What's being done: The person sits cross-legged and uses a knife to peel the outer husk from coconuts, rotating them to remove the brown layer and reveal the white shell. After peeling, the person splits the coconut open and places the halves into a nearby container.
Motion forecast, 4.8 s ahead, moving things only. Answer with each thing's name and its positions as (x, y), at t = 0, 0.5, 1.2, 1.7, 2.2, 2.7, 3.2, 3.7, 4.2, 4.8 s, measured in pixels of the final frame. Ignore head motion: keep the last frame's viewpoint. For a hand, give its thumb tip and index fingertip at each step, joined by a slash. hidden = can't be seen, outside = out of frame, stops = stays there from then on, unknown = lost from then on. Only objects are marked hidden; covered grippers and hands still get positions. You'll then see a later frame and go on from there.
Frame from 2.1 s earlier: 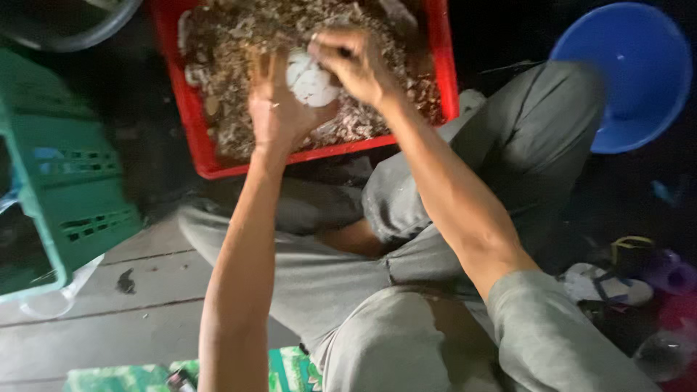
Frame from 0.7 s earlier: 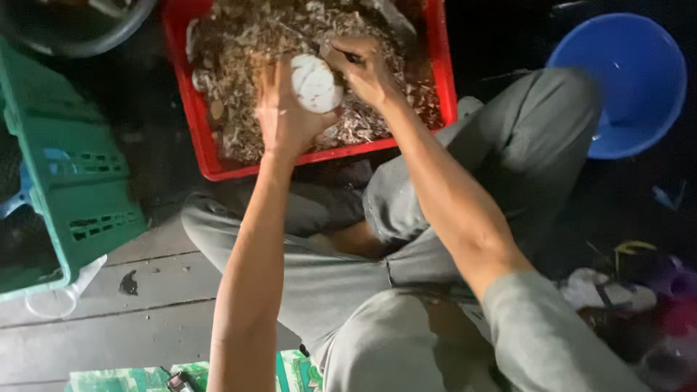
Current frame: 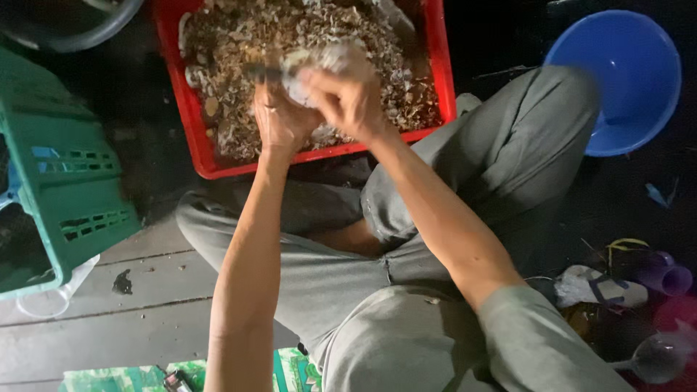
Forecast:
white peeled coconut: (305, 78) (308, 81) (322, 88) (322, 95) (317, 88) (321, 87) (331, 80) (322, 85) (320, 89) (316, 77)
dark-bladed knife: (274, 75) (280, 84) (346, 58) (294, 75) (311, 67) (296, 58) (334, 42) (341, 53) (308, 57) (354, 58)
left hand: (328, 92)/(285, 52) (331, 101)/(301, 65) (340, 112)/(283, 58) (333, 99)/(287, 65) (324, 102)/(276, 69) (324, 95)/(275, 62) (319, 104)/(279, 59) (332, 100)/(279, 60) (336, 95)/(278, 55) (346, 99)/(272, 58)
right hand: (311, 76)/(313, 74) (313, 78)/(313, 66) (356, 64)/(353, 59) (319, 78)/(316, 68) (336, 94)/(334, 79) (322, 75)/(321, 65) (335, 62)/(332, 48) (335, 64)/(330, 61) (327, 75)/(320, 69) (361, 57)/(362, 43)

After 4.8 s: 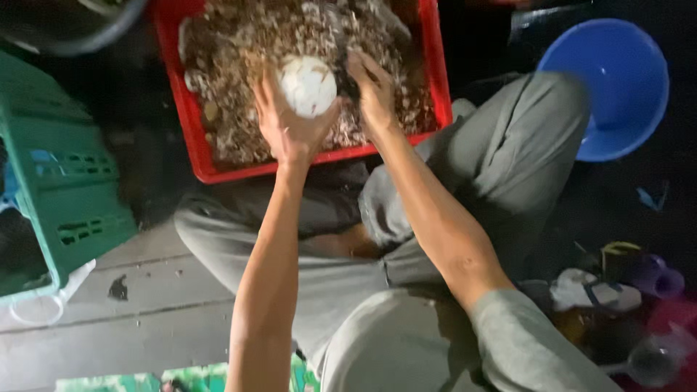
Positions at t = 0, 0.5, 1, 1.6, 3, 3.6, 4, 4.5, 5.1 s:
white peeled coconut: (308, 86) (302, 91) (311, 84) (296, 101) (302, 102) (304, 96) (308, 81) (312, 100) (302, 96)
dark-bladed knife: (344, 68) (270, 78) (285, 62) (319, 67) (287, 76) (320, 65) (325, 61) (349, 56) (288, 90)
left hand: (337, 107)/(264, 68) (328, 102)/(286, 66) (336, 104)/(280, 66) (331, 118)/(269, 63) (328, 121)/(285, 72) (325, 124)/(264, 68) (330, 107)/(283, 57) (315, 138)/(290, 54) (326, 110)/(275, 63)
right hand: (351, 66)/(352, 53) (308, 90)/(303, 79) (302, 73)/(302, 68) (331, 65)/(325, 58) (306, 84)/(306, 77) (347, 89)/(307, 90) (333, 81)/(328, 71) (354, 73)/(349, 63) (312, 96)/(309, 87)

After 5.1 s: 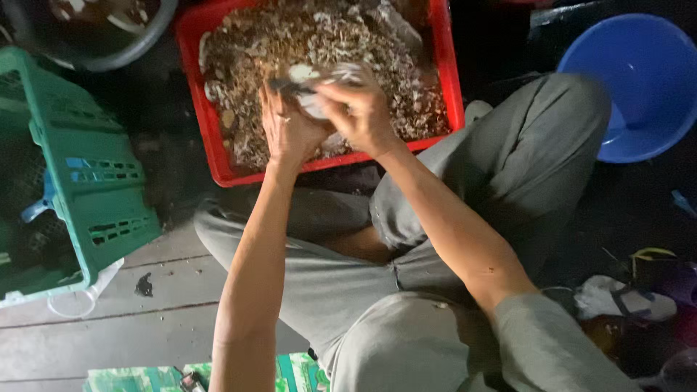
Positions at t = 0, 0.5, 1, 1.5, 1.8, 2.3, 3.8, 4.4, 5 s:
dark-bladed knife: (294, 87) (310, 71) (330, 70) (355, 61) (293, 86) (297, 60) (321, 69) (361, 54) (283, 74)
left hand: (333, 106)/(282, 61) (331, 108)/(271, 63) (341, 107)/(271, 53) (326, 143)/(287, 59) (330, 95)/(289, 65) (336, 103)/(274, 58) (338, 110)/(274, 63) (336, 109)/(277, 72) (337, 103)/(296, 73)
right hand: (318, 93)/(315, 84) (318, 82)/(310, 79) (339, 82)/(334, 72) (359, 63)/(357, 86) (319, 91)/(318, 84) (306, 75)/(304, 69) (320, 76)/(313, 67) (369, 58)/(367, 47) (304, 86)/(303, 73)

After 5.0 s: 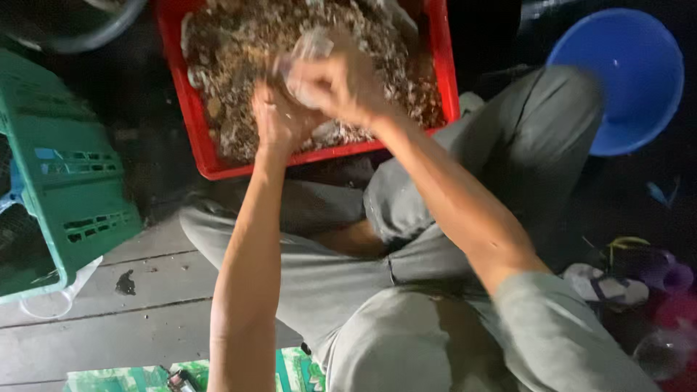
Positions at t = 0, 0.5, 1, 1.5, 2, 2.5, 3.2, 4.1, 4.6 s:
white peeled coconut: (306, 85) (308, 82) (300, 85) (306, 94) (318, 85) (312, 89) (309, 93) (316, 92) (321, 89)
dark-bladed knife: (281, 70) (324, 53) (266, 99) (344, 44) (288, 51) (311, 52) (328, 55) (293, 52) (297, 53)
left hand: (335, 100)/(293, 70) (332, 116)/(288, 54) (344, 112)/(276, 61) (340, 126)/(266, 54) (347, 105)/(282, 55) (342, 110)/(271, 60) (334, 110)/(267, 64) (343, 111)/(287, 62) (342, 116)/(287, 63)
right hand: (303, 82)/(301, 69) (326, 66)/(318, 55) (289, 96)/(281, 80) (361, 55)/(358, 45) (290, 71)/(290, 68) (303, 65)/(304, 65) (333, 74)/(327, 64) (303, 67)/(303, 64) (306, 74)/(302, 65)

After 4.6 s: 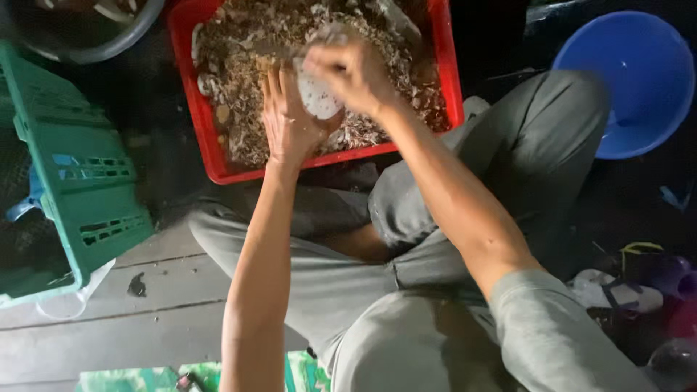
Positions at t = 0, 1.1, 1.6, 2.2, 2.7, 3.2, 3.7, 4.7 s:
dark-bladed knife: (294, 54) (313, 62) (318, 65) (301, 63) (318, 56) (318, 53) (305, 59) (339, 57)
left hand: (341, 116)/(284, 64) (325, 103)/(270, 70) (339, 101)/(277, 63) (339, 119)/(280, 66) (333, 121)/(283, 73) (335, 119)/(281, 67) (344, 116)/(291, 55) (328, 135)/(311, 65)
right hand: (304, 74)/(300, 66) (323, 78)/(320, 59) (331, 69)/(325, 57) (318, 83)/(312, 74) (315, 77)/(311, 76) (317, 71)/(312, 65) (315, 65)/(307, 59) (350, 71)/(343, 63)

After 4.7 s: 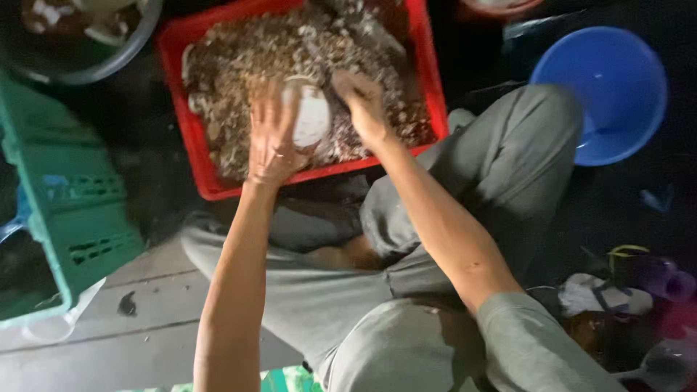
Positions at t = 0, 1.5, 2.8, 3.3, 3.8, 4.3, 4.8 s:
dark-bladed knife: (325, 72) (319, 69) (302, 81) (307, 80) (310, 73) (312, 83) (307, 80)
left hand: (316, 146)/(296, 80) (325, 150)/(291, 83) (319, 149)/(273, 90) (325, 128)/(275, 87) (316, 127)/(268, 82) (319, 130)/(259, 84) (323, 134)/(272, 89)
right hand: (336, 85)/(328, 77) (331, 79)/(323, 72) (304, 88)/(296, 81) (313, 93)/(309, 81) (315, 89)/(309, 76) (320, 96)/(317, 82) (304, 91)/(301, 81)

